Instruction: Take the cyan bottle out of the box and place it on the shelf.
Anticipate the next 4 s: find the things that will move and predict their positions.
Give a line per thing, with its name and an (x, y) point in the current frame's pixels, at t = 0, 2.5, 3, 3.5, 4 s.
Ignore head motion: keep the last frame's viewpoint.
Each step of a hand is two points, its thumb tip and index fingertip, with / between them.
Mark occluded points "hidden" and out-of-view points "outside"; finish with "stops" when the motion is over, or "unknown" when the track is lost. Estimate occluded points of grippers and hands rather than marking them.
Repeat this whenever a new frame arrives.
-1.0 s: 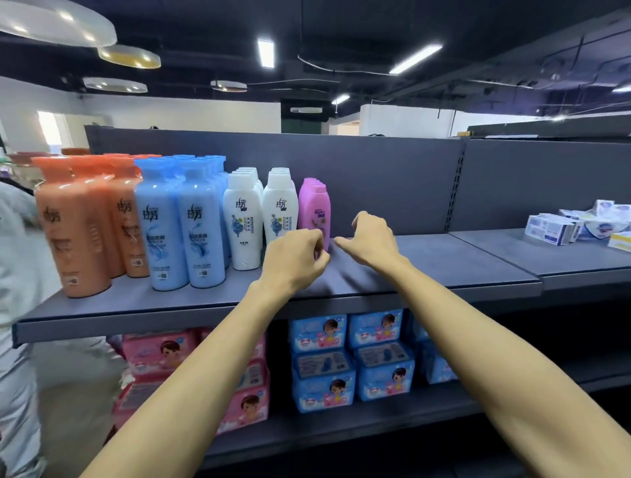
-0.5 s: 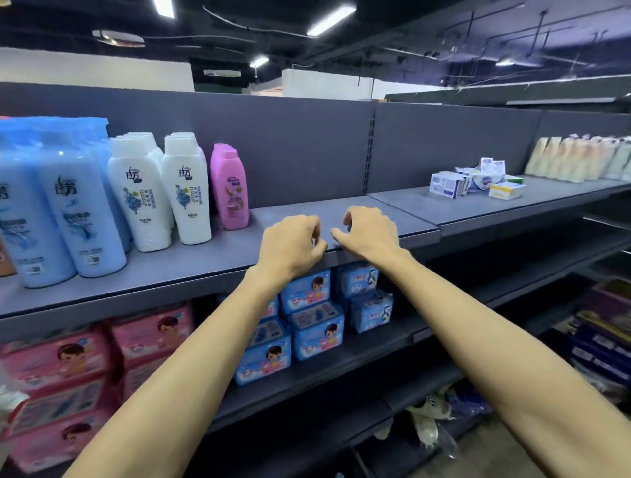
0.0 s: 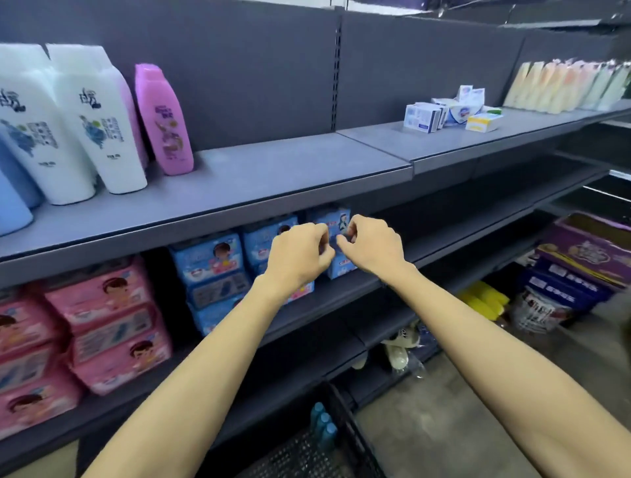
cyan shampoo bottle: (327, 438) (328, 436) (320, 398) (317, 330) (245, 174)
left hand: (327, 246)/(322, 249) (304, 459)/(304, 459) (307, 415)/(305, 416) (305, 334)/(302, 336) (256, 207)/(249, 211)
right hand: (339, 236)/(351, 238) (313, 443)/(319, 449) (309, 408)/(328, 402) (308, 340)/(334, 331) (264, 193)/(305, 187)

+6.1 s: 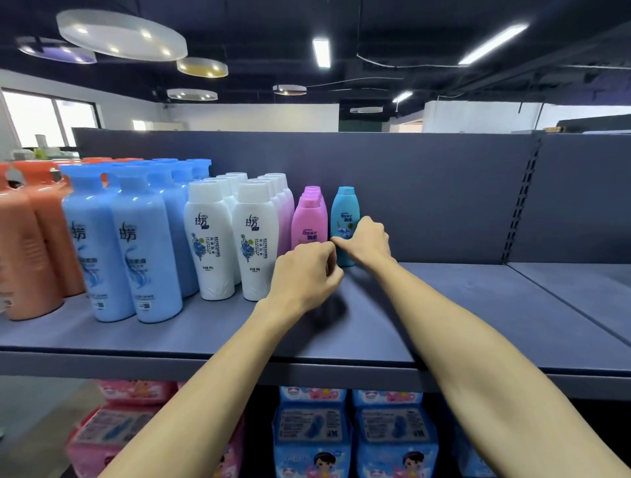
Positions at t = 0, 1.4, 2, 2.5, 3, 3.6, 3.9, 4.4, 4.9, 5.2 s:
left hand: (334, 265)/(330, 265) (336, 285)/(328, 285) (333, 372)/(329, 370) outside outside outside outside outside outside outside
right hand: (332, 239)/(358, 232) (372, 262)/(383, 250) (396, 354)/(410, 343) outside outside outside unknown

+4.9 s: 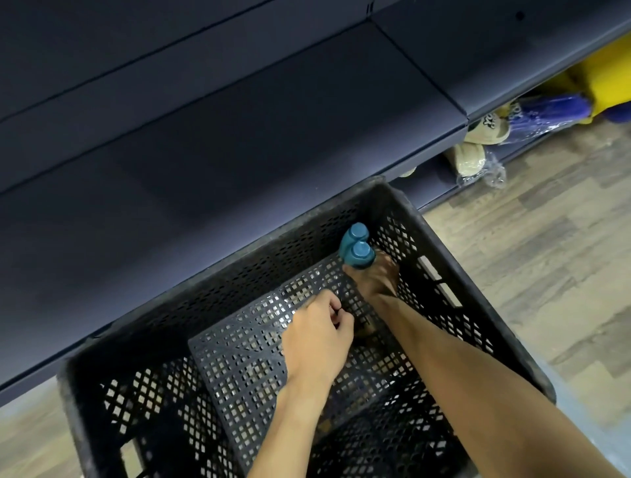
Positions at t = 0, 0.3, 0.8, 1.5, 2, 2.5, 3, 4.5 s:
cyan shampoo bottle: (359, 256) (360, 251) outside hidden hidden hidden hidden hidden
left hand: (344, 309)/(342, 313) (347, 304)/(343, 310) (458, 54)/(426, 83) unknown
right hand: (345, 267)/(362, 257) (346, 271)/(361, 251) (469, 108)/(526, 47) unknown

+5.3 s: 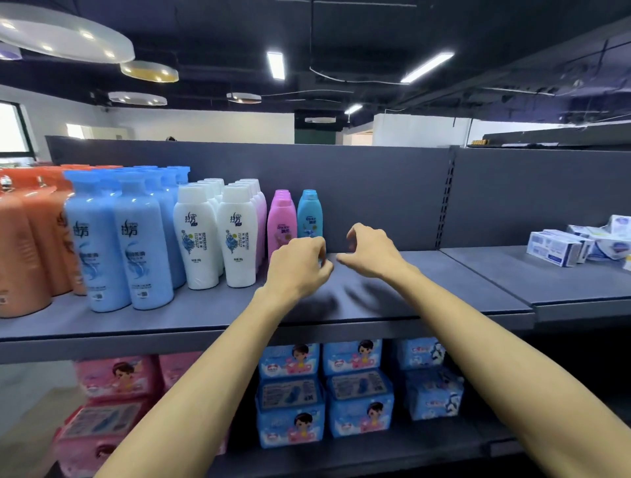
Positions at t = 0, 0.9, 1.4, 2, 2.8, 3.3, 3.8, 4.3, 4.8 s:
cyan shampoo bottle: hidden outside outside outside outside outside outside (353, 429) (357, 293)
left hand: (326, 258)/(320, 257) (377, 365)/(372, 364) outside outside outside outside outside (331, 447)/(324, 446) (316, 324)/(309, 325)
right hand: (339, 255)/(350, 241) (394, 363)/(407, 355) outside outside outside outside outside (337, 413)/(375, 414) (339, 271)/(373, 269)

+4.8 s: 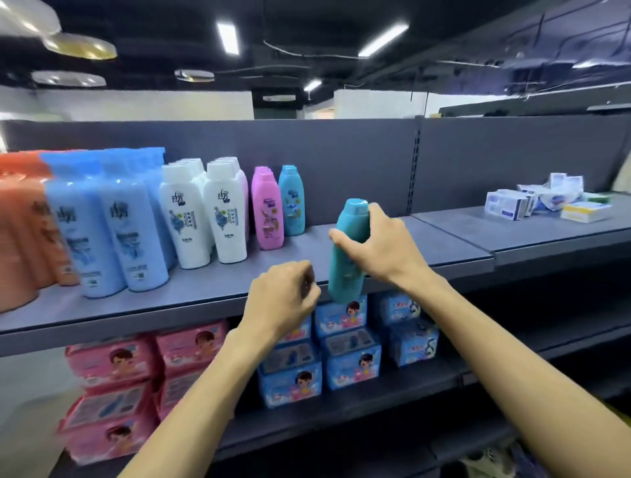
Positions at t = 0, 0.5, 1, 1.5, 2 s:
cyan shampoo bottle: (349, 250) (323, 216) (307, 209) (296, 204) (295, 204)
left hand: (313, 283)/(307, 285) (307, 244)/(302, 247) (296, 231)/(292, 234) (286, 226)/(282, 228) (291, 227)/(286, 229)
right hand: (331, 232)/(359, 229) (304, 198)/(330, 196) (291, 194)/(315, 191) (285, 185)/(305, 188) (289, 193)/(304, 190)

